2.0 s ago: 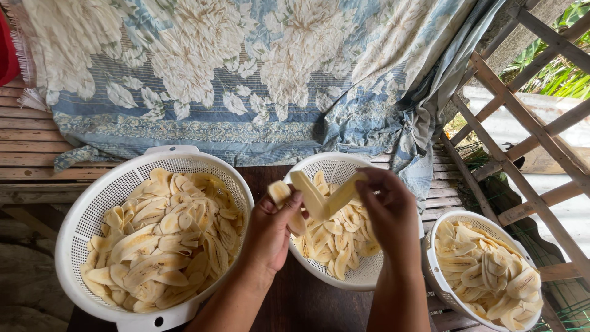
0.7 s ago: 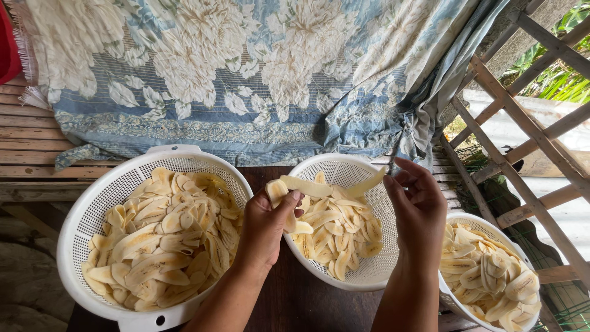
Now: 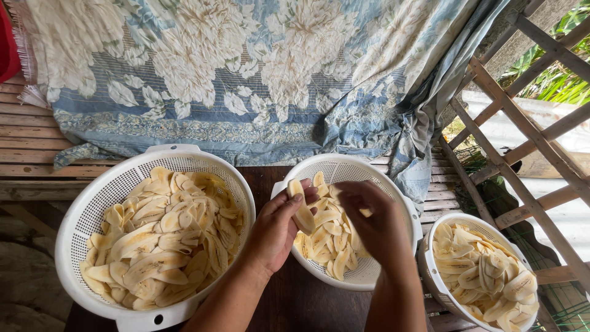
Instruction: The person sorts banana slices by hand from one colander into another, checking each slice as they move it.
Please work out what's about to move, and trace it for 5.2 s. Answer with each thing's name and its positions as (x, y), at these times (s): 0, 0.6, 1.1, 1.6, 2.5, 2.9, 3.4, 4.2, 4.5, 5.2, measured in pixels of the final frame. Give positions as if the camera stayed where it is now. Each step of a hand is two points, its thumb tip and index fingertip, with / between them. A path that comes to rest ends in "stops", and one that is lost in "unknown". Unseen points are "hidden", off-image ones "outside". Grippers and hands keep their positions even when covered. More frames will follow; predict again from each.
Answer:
small stack of banana slices: (301, 205) (316, 196) (319, 196) (291, 196) (316, 193) (310, 198) (296, 199) (318, 193) (317, 194) (315, 198)
left hand: (297, 196)/(311, 186) (320, 209)/(318, 173) (321, 214)/(322, 173) (275, 178)/(294, 165) (313, 205)/(319, 182) (305, 199)/(314, 181) (285, 188)/(297, 177) (309, 203)/(312, 191) stops
right hand: (340, 199)/(336, 185) (325, 204)/(322, 194) (327, 203)/(325, 190) (337, 200)/(333, 184) (324, 200)/(323, 187) (324, 202)/(323, 184) (336, 203)/(333, 188) (323, 201)/(322, 185) (323, 201)/(322, 187) (326, 200)/(325, 188)

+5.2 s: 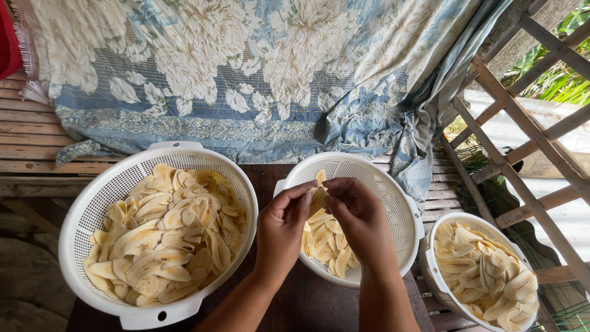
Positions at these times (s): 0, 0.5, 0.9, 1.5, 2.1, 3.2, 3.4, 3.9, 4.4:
small stack of banana slices: (317, 197) (277, 180) (321, 203) hidden hidden hidden hidden hidden hidden
thick stack of banana slices: hidden hidden hidden hidden hidden (302, 191) (286, 184) (299, 194) (308, 201)
left hand: (311, 199)/(316, 189) (257, 178)/(263, 169) (321, 211)/(315, 185) (189, 219)/(217, 198) (222, 245)/(237, 242) (298, 192)/(309, 181) (281, 185)/(290, 169) (298, 200)/(306, 187) (311, 205)/(317, 188)
right hand: (328, 199)/(328, 187) (376, 182)/(377, 175) (331, 208)/(328, 185) (378, 187)/(380, 168) (367, 185)/(367, 170) (314, 210)/(317, 178) (335, 196)/(339, 172) (316, 198)/(319, 182) (324, 199)/(322, 189)

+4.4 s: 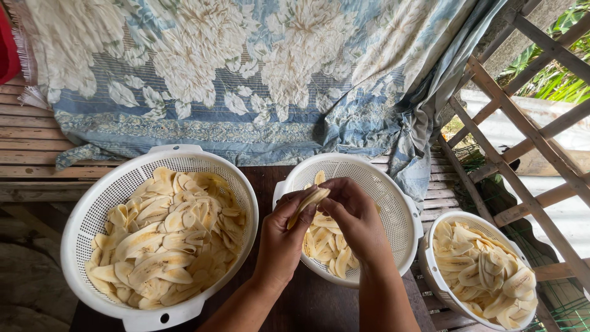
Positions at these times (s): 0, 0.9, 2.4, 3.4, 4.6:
thick stack of banana slices: (309, 203) (309, 196) (305, 199) (290, 205) (291, 202)
left hand: (312, 207)/(318, 190) (308, 204)/(311, 188) (304, 205)/(308, 191) (289, 200)/(295, 183) (278, 191)/(295, 174)
right hand: (325, 200)/(323, 191) (324, 199)/(325, 179) (316, 203)/(317, 185) (339, 195)/(340, 176) (368, 184)/(365, 175)

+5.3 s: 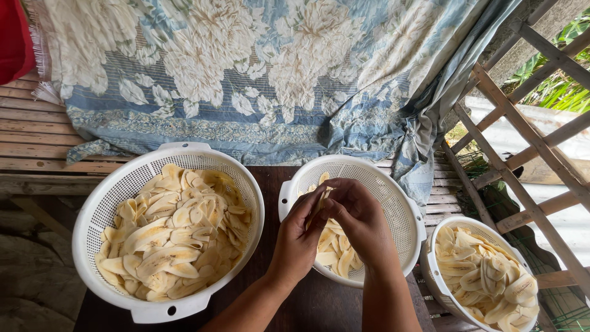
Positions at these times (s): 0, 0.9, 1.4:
thick stack of banana slices: (323, 197) (333, 199) (289, 197)
left hand: (329, 214)/(329, 184) (332, 216)/(335, 189) (278, 184)/(284, 170)
right hand: (327, 202)/(326, 186) (339, 208)/(334, 183) (365, 196)/(366, 176)

